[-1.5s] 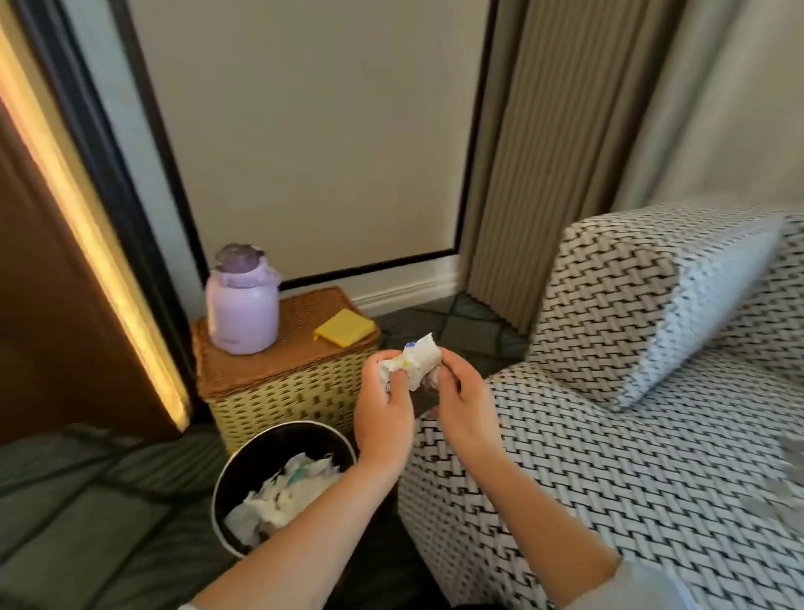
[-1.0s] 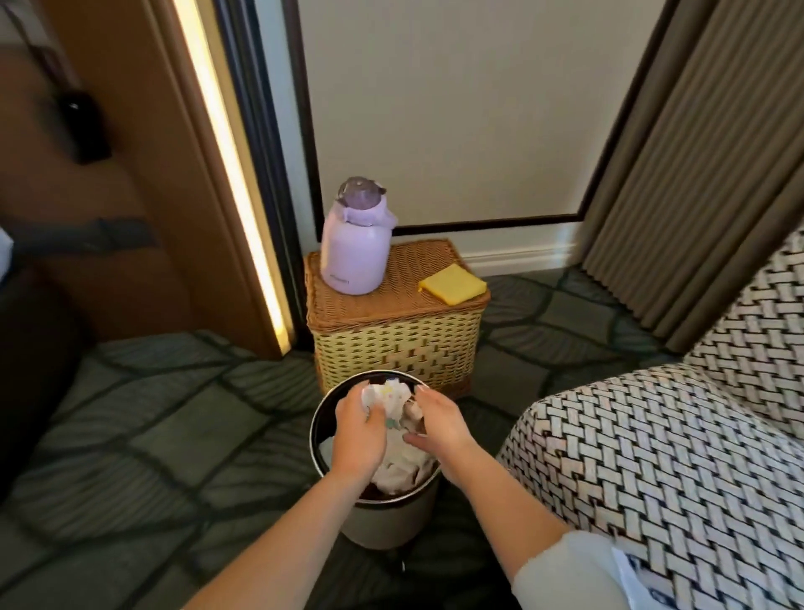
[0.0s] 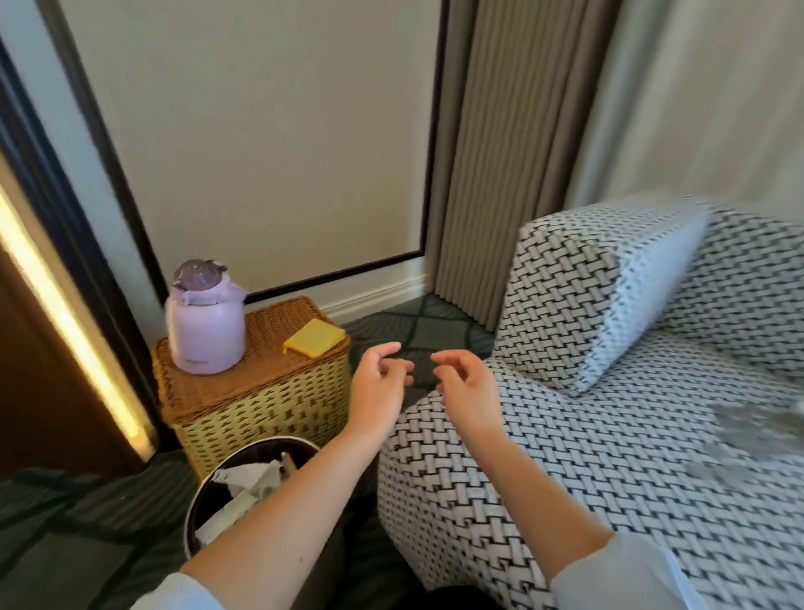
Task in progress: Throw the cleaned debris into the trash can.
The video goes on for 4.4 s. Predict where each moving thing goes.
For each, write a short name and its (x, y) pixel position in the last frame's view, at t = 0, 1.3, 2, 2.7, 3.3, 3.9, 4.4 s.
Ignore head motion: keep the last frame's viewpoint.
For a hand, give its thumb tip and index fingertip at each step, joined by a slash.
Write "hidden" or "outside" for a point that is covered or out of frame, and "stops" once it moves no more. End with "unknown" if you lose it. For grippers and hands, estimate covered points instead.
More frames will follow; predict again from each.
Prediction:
white paper piece: hidden outside outside outside outside outside (571, 355)
left hand: (398, 359)/(400, 343) outside outside outside outside outside (552, 333)/(548, 337)
right hand: (442, 367)/(430, 356) outside outside outside outside outside (620, 352)/(613, 378)

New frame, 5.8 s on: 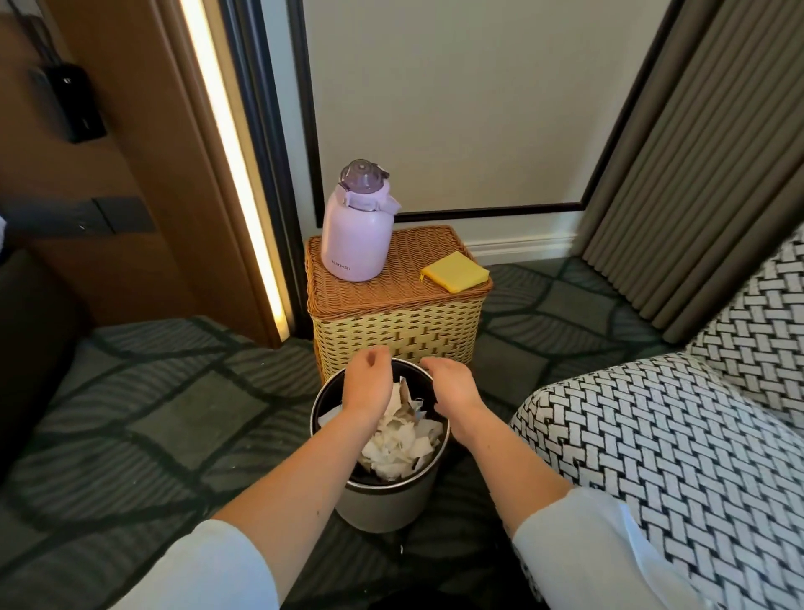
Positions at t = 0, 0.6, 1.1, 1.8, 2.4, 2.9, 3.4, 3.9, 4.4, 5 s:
left hand: (384, 348)/(393, 353) (688, 306)/(712, 302) outside outside outside outside outside unknown
right hand: (429, 363)/(417, 369) outside/(787, 348) outside unknown

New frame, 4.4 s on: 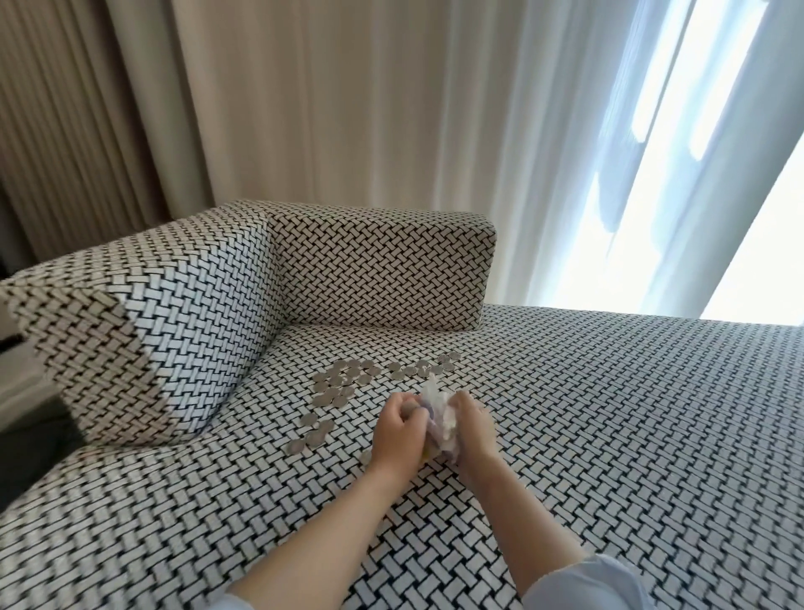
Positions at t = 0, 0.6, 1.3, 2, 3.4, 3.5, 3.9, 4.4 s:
crumpled tissue and wrapper with blue label: (436, 413) (172, 430) outside outside hidden hidden hidden hidden
left hand: (424, 419)/(430, 411) (142, 431)/(150, 426) outside outside (371, 367)/(396, 384) (380, 368)/(400, 380) (397, 372)/(403, 351) (409, 354)/(411, 351)
right hand: (446, 403)/(434, 417) (187, 420)/(167, 433) outside outside (417, 386)/(407, 376) (424, 385)/(416, 372) (424, 369)/(432, 358) (424, 363)/(426, 362)

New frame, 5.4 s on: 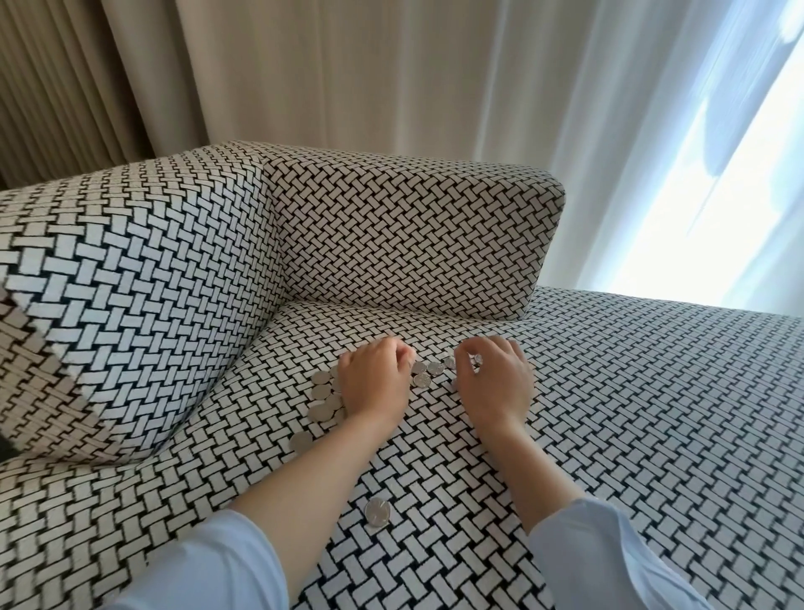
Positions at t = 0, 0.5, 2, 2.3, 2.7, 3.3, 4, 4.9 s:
tiny debris crumbs: hidden hidden hidden hidden hidden hidden (477, 458) (454, 436)
left hand: (410, 345)/(409, 354) (416, 355)/(414, 363) (476, 390)/(475, 393) (463, 380)/(469, 387) (453, 385)/(469, 384) (475, 387)/(467, 396) (476, 427)/(486, 419) (405, 399)/(456, 406)
right hand: (460, 347)/(457, 349) (443, 351)/(447, 337) (511, 384)/(506, 385) (499, 388)/(494, 389) (495, 397)/(493, 383) (493, 403)/(488, 403) (478, 434)/(461, 438) (522, 410)/(525, 387)

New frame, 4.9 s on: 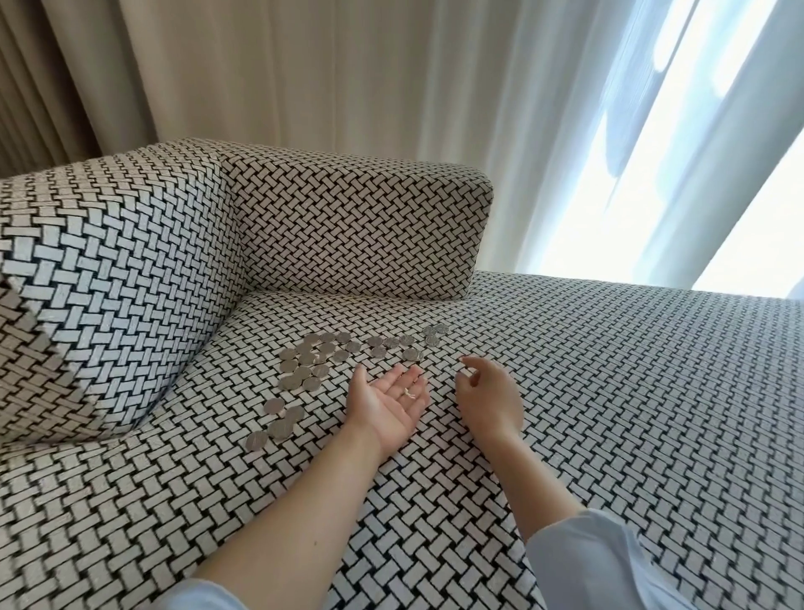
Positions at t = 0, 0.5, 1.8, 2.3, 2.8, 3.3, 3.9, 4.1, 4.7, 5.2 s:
tiny debris crumbs: (407, 392) (408, 390) hidden hidden (294, 389) (261, 411) outside outside hidden hidden
left hand: (364, 365)/(408, 369) (360, 361)/(406, 369) (232, 359)/(250, 356) (236, 362)/(256, 356) (262, 359)/(298, 349) (237, 379)/(259, 362) outside outside unknown
right hand: (462, 367)/(465, 350) (453, 359)/(454, 368) (321, 350)/(317, 341) (321, 371)/(321, 381) (298, 366)/(301, 375) (275, 375)/(262, 361) outside outside outside outside

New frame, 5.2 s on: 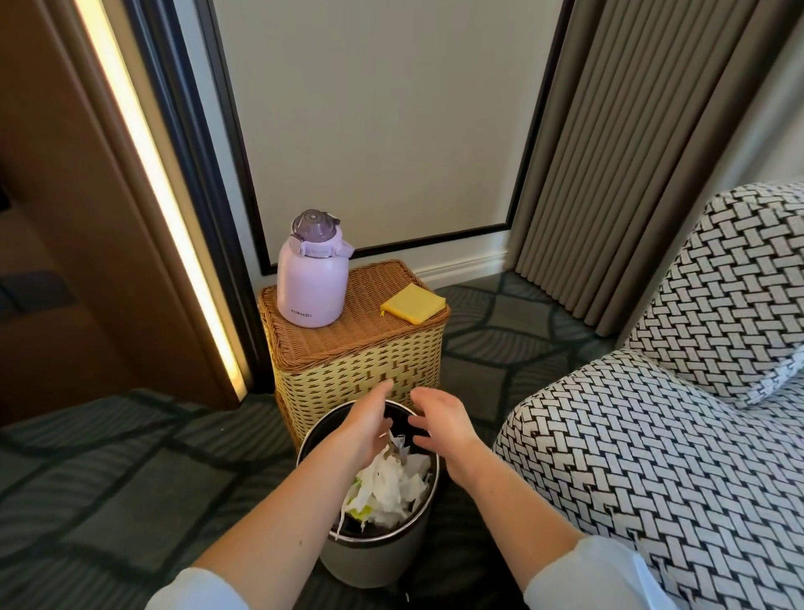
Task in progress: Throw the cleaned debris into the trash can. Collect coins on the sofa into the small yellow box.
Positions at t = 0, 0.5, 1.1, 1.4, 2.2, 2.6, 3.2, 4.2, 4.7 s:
small yellow zip pouch: (413, 303) (413, 303) (416, 299) (415, 296) (433, 301) (523, 300) outside outside outside
left hand: (393, 383)/(393, 393) (425, 313)/(431, 312) (414, 308)/(409, 307) (410, 312)/(419, 304) (418, 301)/(403, 298) (499, 282)/(506, 268) outside outside outside
right hand: (413, 390)/(411, 388) (455, 317)/(451, 308) (432, 313)/(433, 295) (431, 310)/(433, 290) (450, 303)/(454, 288) (530, 307)/(549, 275) outside outside outside

